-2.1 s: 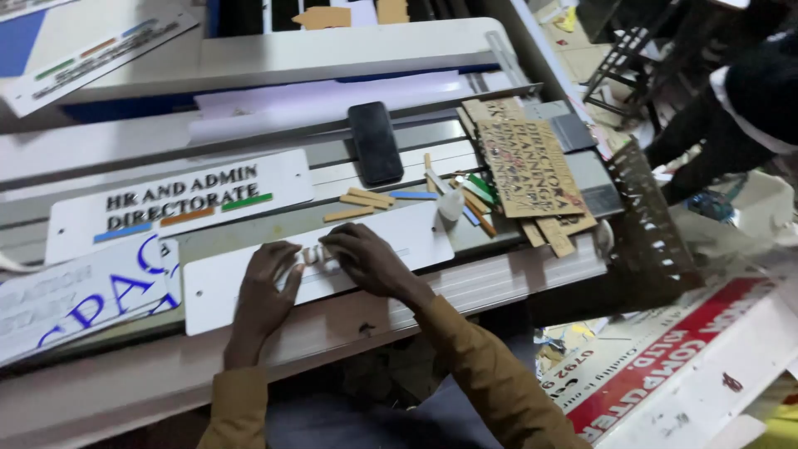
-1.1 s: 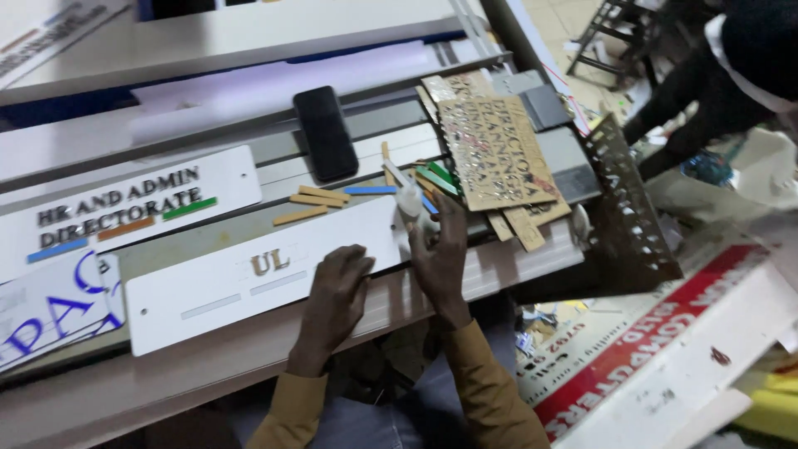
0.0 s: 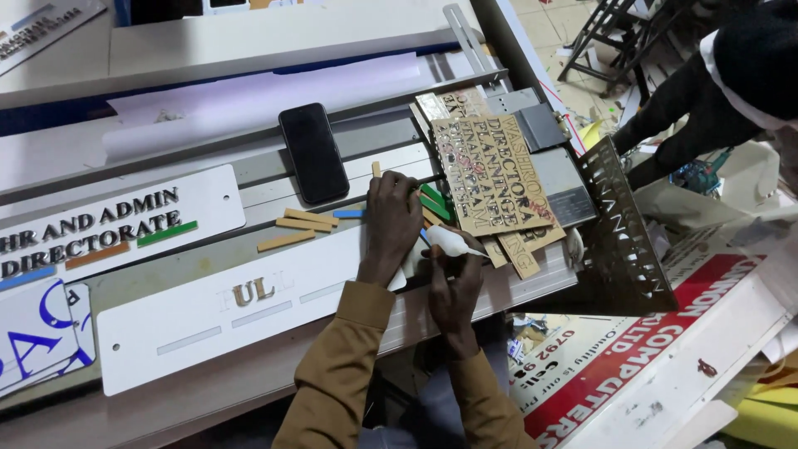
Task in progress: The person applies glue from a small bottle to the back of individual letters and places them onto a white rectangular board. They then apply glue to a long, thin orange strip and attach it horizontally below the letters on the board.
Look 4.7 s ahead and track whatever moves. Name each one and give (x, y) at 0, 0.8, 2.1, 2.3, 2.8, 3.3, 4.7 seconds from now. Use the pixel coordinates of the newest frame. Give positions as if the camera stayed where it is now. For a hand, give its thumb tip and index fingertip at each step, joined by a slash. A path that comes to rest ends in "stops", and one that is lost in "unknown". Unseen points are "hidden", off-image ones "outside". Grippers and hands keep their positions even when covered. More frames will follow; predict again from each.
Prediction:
small translucent glue bottle: (448, 242) (424, 247) (357, 317) (353, 322) (332, 343) (346, 335) (300, 294)
gold letter P: hidden (393, 203) (316, 285) (313, 287) (303, 290) (310, 288) (211, 306)
left hand: (413, 192)/(418, 186) (383, 208)/(391, 203) (316, 298)/(309, 278) (312, 298)/(304, 281) (305, 301)/(298, 282) (311, 303)/(298, 280) (210, 318)/(202, 284)
right hand: (435, 243)/(449, 230) (409, 251)/(423, 229) (347, 328)/(353, 297) (342, 334)/(347, 302) (320, 352)/(324, 326) (339, 346)/(343, 316) (298, 305)/(300, 283)

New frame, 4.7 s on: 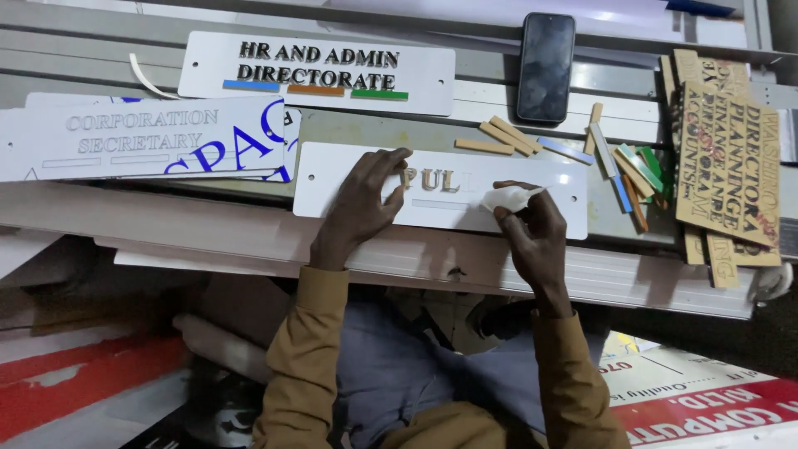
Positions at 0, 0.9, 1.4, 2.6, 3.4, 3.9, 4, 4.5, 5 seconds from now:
small translucent glue bottle: (509, 198) (500, 194) (508, 193) (540, 172) (536, 177) (536, 177) (535, 177) (535, 177) (542, 178)
gold letter P: (408, 177) (408, 178) (416, 178) (437, 181) stops
white rectangular board with gold letters: (440, 191) (440, 191) (440, 191) (465, 192) stops
left hand: (399, 187)/(412, 153) (399, 190)/(408, 150) (406, 190)/(414, 152) (425, 194)/(433, 149) stops
right hand: (496, 208)/(503, 190) (488, 202)/(498, 191) (496, 203)/(509, 189) (528, 181)/(543, 170) (524, 184)/(538, 174) (525, 184)/(538, 174) (525, 185)/(539, 175) (525, 184)/(538, 174) (535, 187)/(550, 164)

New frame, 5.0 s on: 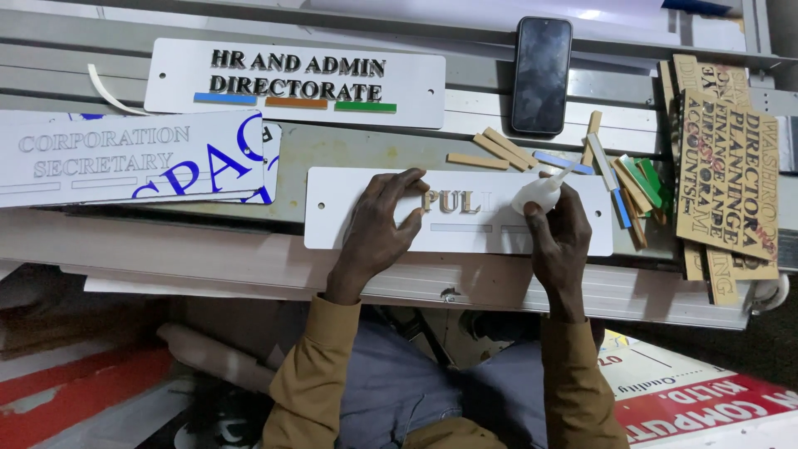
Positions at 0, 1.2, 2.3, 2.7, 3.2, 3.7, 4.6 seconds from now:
small translucent glue bottle: (539, 195) (501, 200) (494, 204) stops
left hand: (418, 213)/(426, 172) (411, 206)/(407, 161) stops
right hand: (532, 205)/(547, 179) (498, 203)/(506, 188) (490, 206)/(498, 195) stops

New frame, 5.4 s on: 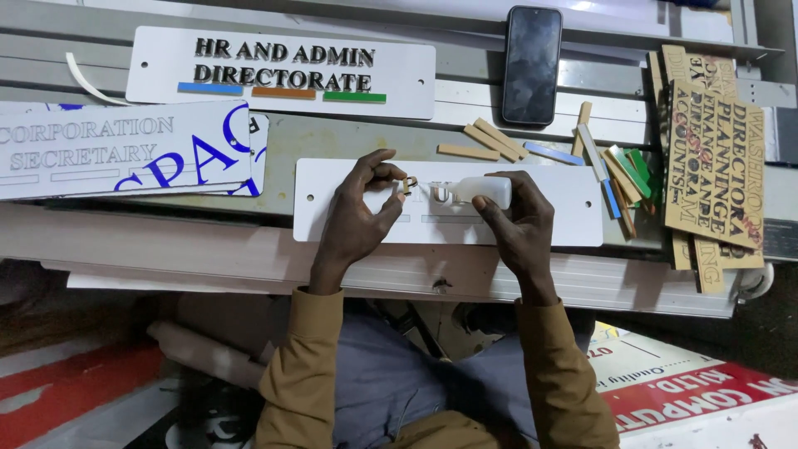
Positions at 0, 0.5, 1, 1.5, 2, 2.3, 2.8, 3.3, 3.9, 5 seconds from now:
small translucent glue bottle: (481, 191) (482, 190) (495, 191) (491, 194) (491, 196) (487, 197) (493, 196) (519, 181) (560, 183) (552, 181)
left hand: (400, 197)/(395, 152) (399, 196)/(395, 152) (399, 197)/(395, 153) (400, 197)/(396, 154) (400, 198)/(396, 154) (400, 197)/(397, 155) (400, 198)/(397, 154) (402, 196)/(397, 152) (407, 197)/(411, 149) (409, 203)/(414, 155)
right hand: (475, 198)/(487, 181) (476, 196)/(487, 181) (491, 193)/(501, 181) (484, 196)/(496, 187) (483, 196)/(498, 186) (481, 199)/(496, 186) (486, 197)/(500, 185) (517, 187)/(530, 169) (543, 186)/(569, 166) (440, 194)/(428, 180)

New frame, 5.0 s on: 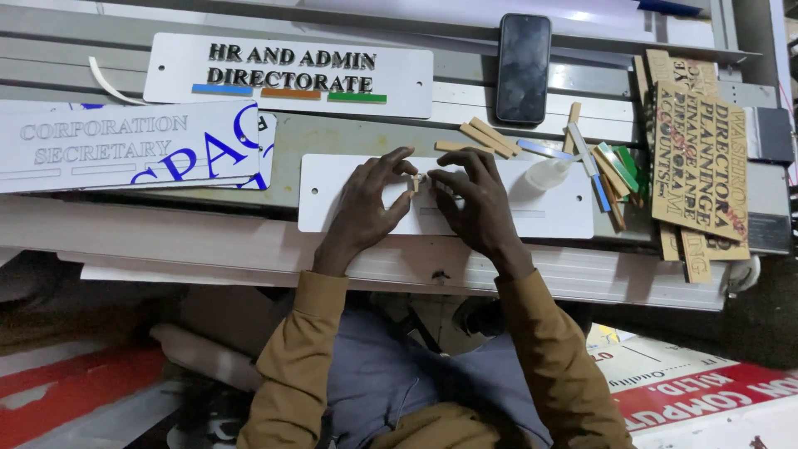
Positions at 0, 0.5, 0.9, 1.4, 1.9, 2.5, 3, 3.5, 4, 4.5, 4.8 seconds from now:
left hand: (410, 196)/(416, 149) (410, 194)/(415, 146) (409, 194)/(413, 147) (405, 189)/(411, 172) (407, 191)/(412, 175) (410, 196)/(416, 174) stops
right hand: (440, 188)/(429, 174) (432, 184)/(422, 174) (431, 183)/(423, 176) (430, 187)/(422, 179) (429, 186)/(423, 178) stops

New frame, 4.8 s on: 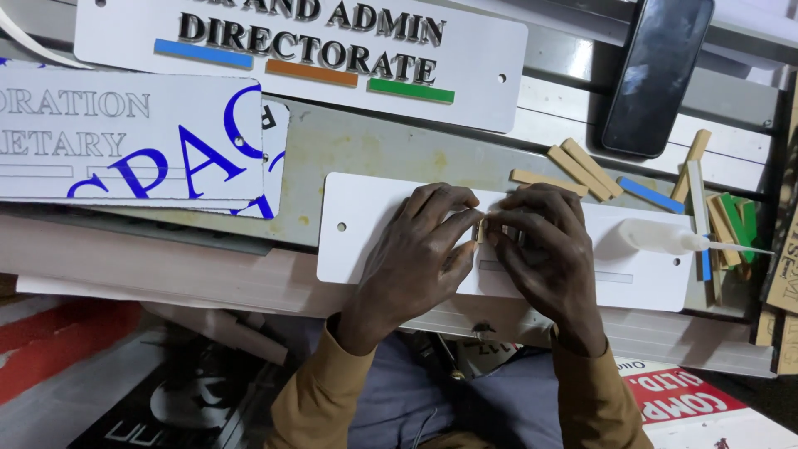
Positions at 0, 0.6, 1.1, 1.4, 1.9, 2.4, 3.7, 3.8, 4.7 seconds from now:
left hand: (471, 244)/(486, 218) (470, 245)/(483, 218) (471, 245)/(482, 222) (472, 245)/(483, 223) (472, 246)/(483, 223) (471, 245)/(481, 225) (471, 242)/(484, 222) (471, 242)/(482, 222) (458, 235)/(476, 220)
right hand: (492, 231)/(487, 217) (492, 232)/(486, 215) (494, 230)/(489, 213) (493, 232)/(489, 216) (494, 232)/(488, 216) (494, 232)/(489, 217) (498, 233)/(492, 216) (500, 232)/(492, 216) (530, 218)/(520, 210)

